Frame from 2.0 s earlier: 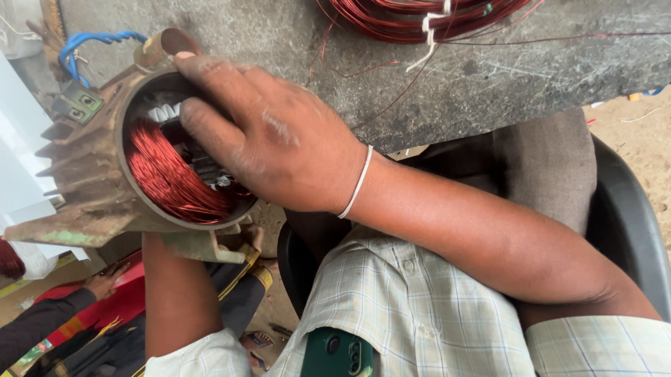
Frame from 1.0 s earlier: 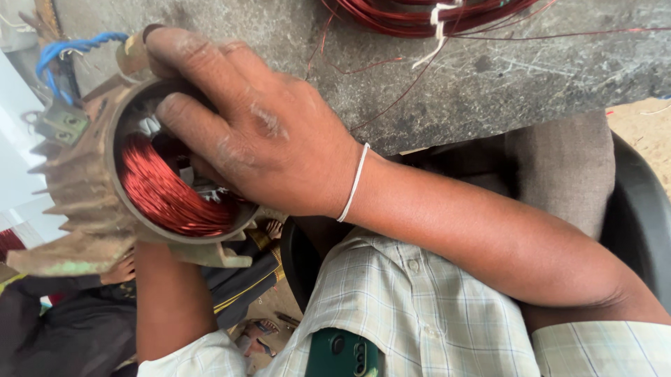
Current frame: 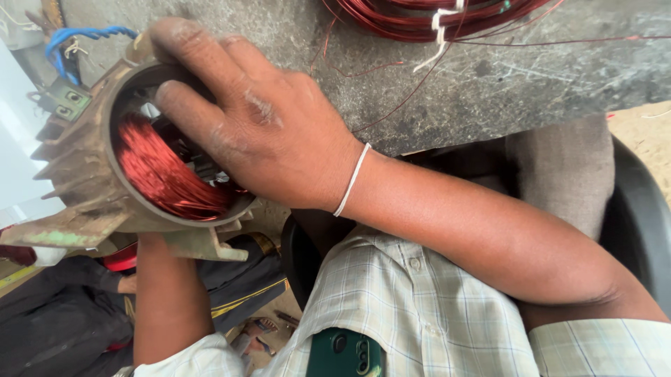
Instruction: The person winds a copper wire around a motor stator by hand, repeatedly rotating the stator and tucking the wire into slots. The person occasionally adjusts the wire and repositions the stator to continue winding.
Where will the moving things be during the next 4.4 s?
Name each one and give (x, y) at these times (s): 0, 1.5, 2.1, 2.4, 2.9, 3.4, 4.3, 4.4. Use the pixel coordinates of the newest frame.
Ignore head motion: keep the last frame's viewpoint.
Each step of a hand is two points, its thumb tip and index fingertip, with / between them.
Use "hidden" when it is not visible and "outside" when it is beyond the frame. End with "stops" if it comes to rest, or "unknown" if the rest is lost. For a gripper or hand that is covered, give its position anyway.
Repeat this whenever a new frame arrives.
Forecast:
finned motor stator with copper windings: (136, 157) (165, 156) (170, 150) (171, 146) (183, 140) (181, 140) (142, 148) (139, 149)
right hand: (205, 121)/(185, 103) (227, 118)/(187, 76) (215, 138)/(173, 101) (218, 136)/(183, 100) (236, 141)/(173, 92) (241, 123)/(198, 77) (217, 127)/(191, 76) (219, 128)/(198, 79)

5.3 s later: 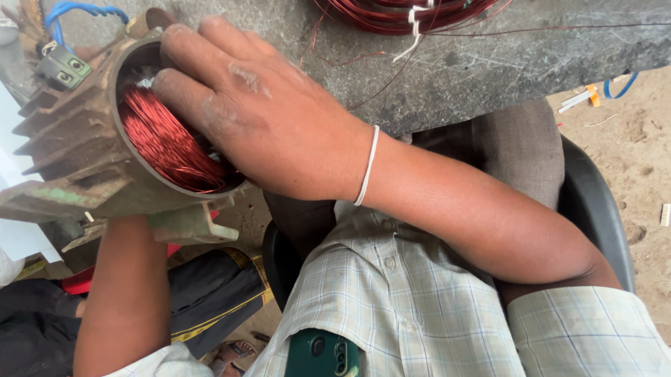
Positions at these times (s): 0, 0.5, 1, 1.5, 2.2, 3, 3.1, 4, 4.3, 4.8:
finned motor stator with copper windings: (121, 141) (122, 138) (151, 145) (155, 146) (146, 152) (164, 170) (167, 172) (155, 157) (161, 165) (153, 152)
left hand: (146, 78)/(163, 49) (127, 80)/(143, 52) (134, 108)/(147, 84) (154, 85)/(187, 86) (142, 123)/(115, 85) (182, 114)/(189, 106) (166, 118)/(167, 105) (121, 108)/(150, 95) (122, 111)/(159, 99) (83, 93)/(152, 95)
right hand: (207, 124)/(168, 87) (232, 136)/(184, 103) (198, 90)/(172, 18) (210, 80)/(152, 0) (214, 104)/outside (241, 125)/(173, 67) (237, 123)/(179, 76) (183, 88)/(149, 18) (211, 82)/(154, 22) (204, 84)/(163, 22)

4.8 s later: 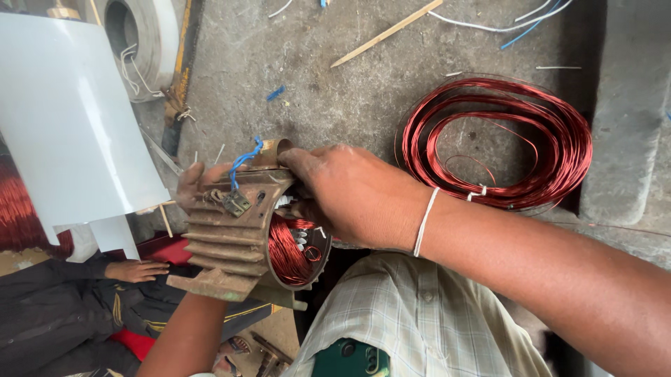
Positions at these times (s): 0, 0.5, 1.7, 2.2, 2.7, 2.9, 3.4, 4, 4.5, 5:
finned motor stator with copper windings: (252, 232) (251, 230) (243, 230) (235, 230) (244, 220) (248, 218) (266, 223) (281, 209) (265, 222) (251, 212)
left hand: (204, 167)/(251, 173) (211, 168)/(246, 166) (188, 210)/(218, 191) (181, 203)/(209, 182) (204, 181)/(224, 158) (224, 169)/(242, 142) (266, 214)/(224, 190) (270, 197)/(257, 175) (266, 219)/(237, 194) (238, 188)/(244, 167)
right hand: (306, 210)/(288, 163) (316, 202)/(293, 169) (304, 206)/(292, 167) (301, 205)/(294, 173) (294, 197)/(288, 171) (316, 234)/(307, 215) (301, 225)/(288, 204) (306, 218)/(296, 195) (291, 230)/(291, 192) (315, 223)/(298, 202)

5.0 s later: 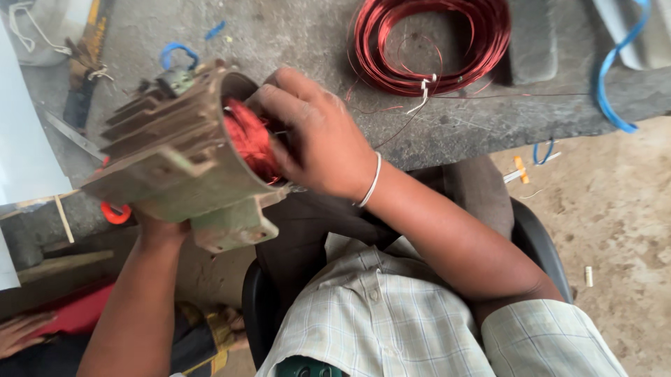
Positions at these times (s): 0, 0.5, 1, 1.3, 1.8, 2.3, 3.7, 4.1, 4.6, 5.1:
finned motor stator with copper windings: (191, 157) (162, 170) (157, 177) (204, 163) (233, 147) (167, 150) (235, 101) (245, 93) (256, 97) (243, 110)
left hand: (170, 147)/(176, 131) (151, 163)/(160, 149) (156, 165)/(170, 151) (171, 146)/(184, 128) (196, 155)/(180, 123) (198, 154)/(164, 119) (206, 146)/(165, 115) (205, 134)/(160, 102) (211, 127)/(162, 98) (217, 128)/(181, 109)
right hand: (272, 140)/(252, 104) (270, 144)/(254, 107) (267, 149)/(253, 105) (258, 131)/(249, 95) outside (423, 111)/(404, 97) (366, 103)/outside (374, 98)/outside (375, 86)/outside (336, 117)/outside

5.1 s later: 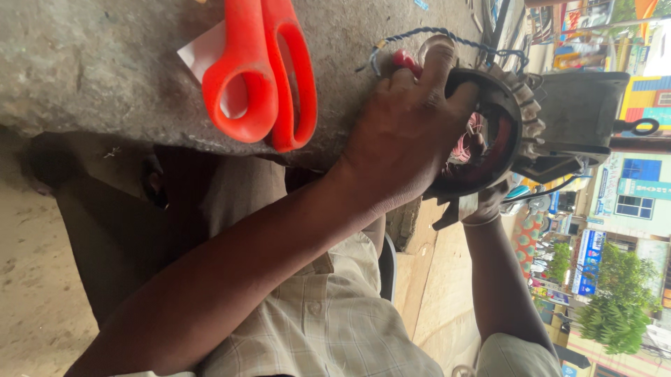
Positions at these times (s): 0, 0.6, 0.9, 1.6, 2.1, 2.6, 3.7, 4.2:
finned motor stator with copper windings: (482, 134) (477, 129) (468, 132) (502, 117) (495, 123) (485, 124) (498, 128) (485, 138)
pointed wooden stick: hidden hidden (549, 235) (540, 176) (527, 193) (504, 208) hidden hidden
left hand: (440, 121)/(456, 95) (431, 135)/(459, 92) (382, 183)/(385, 153) (385, 162)/(363, 165) (387, 156)/(367, 153) (386, 166)/(375, 157) (453, 124)/(455, 112) (449, 118)/(459, 100)
right hand: (495, 166)/(501, 115) (456, 180)/(480, 162) (446, 237)/(515, 215) (466, 175)/(507, 167) (460, 186)/(498, 178) (456, 202)/(484, 190) (512, 160)/(535, 162) (472, 173)/(496, 158)

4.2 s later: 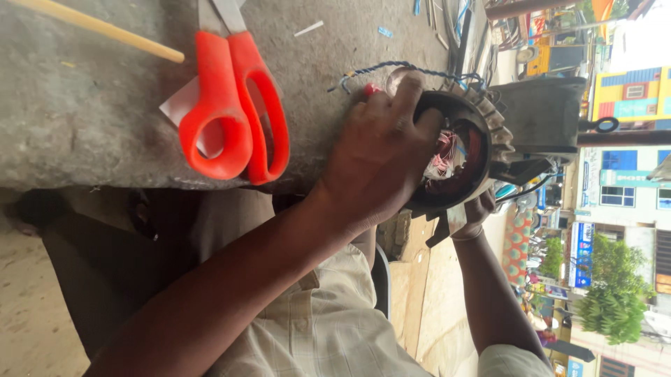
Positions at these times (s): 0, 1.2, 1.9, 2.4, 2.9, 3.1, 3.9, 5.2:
left hand: (417, 136)/(423, 119) (416, 139)/(403, 132) (430, 142)/(420, 124) (418, 137)/(429, 113) (425, 134)/(423, 116) (429, 135)/(423, 125) (421, 136)/(431, 113) (419, 136)/(429, 111)
right hand: (450, 181)/(470, 165) (450, 137)/(469, 114) (440, 185)/(483, 136) (426, 164)/(463, 123) (424, 165)/(461, 127) (432, 163)/(472, 128) (432, 170)/(472, 133) (441, 132)/(473, 110)

